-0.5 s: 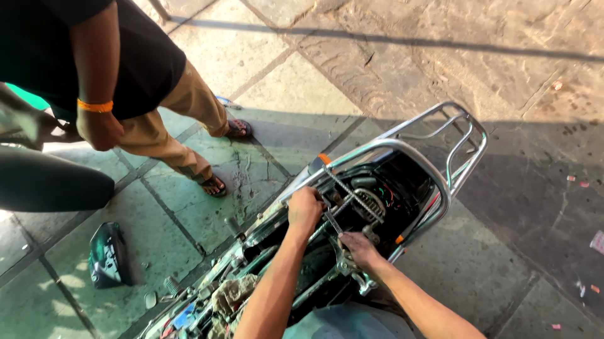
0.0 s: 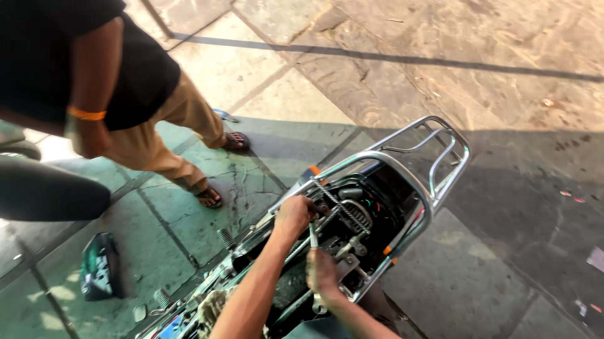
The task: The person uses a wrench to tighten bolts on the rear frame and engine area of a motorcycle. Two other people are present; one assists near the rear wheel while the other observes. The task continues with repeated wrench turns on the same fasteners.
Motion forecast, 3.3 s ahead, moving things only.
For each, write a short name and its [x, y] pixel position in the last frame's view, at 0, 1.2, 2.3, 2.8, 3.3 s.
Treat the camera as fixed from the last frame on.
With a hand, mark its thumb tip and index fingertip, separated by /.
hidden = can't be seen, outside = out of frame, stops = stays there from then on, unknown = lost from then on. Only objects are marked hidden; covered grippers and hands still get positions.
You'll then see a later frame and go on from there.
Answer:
silver metal wrench: [313, 240] [333, 230] [361, 259] [364, 265] [360, 266]
left hand: [312, 212]/[314, 209] [313, 212]/[313, 209] [340, 249]/[339, 246] [342, 251]/[334, 248] [341, 254]/[340, 254]
right hand: [319, 245]/[316, 261] [342, 232]/[346, 244] [375, 260]/[387, 273] [374, 265]/[378, 278] [372, 272]/[377, 282]

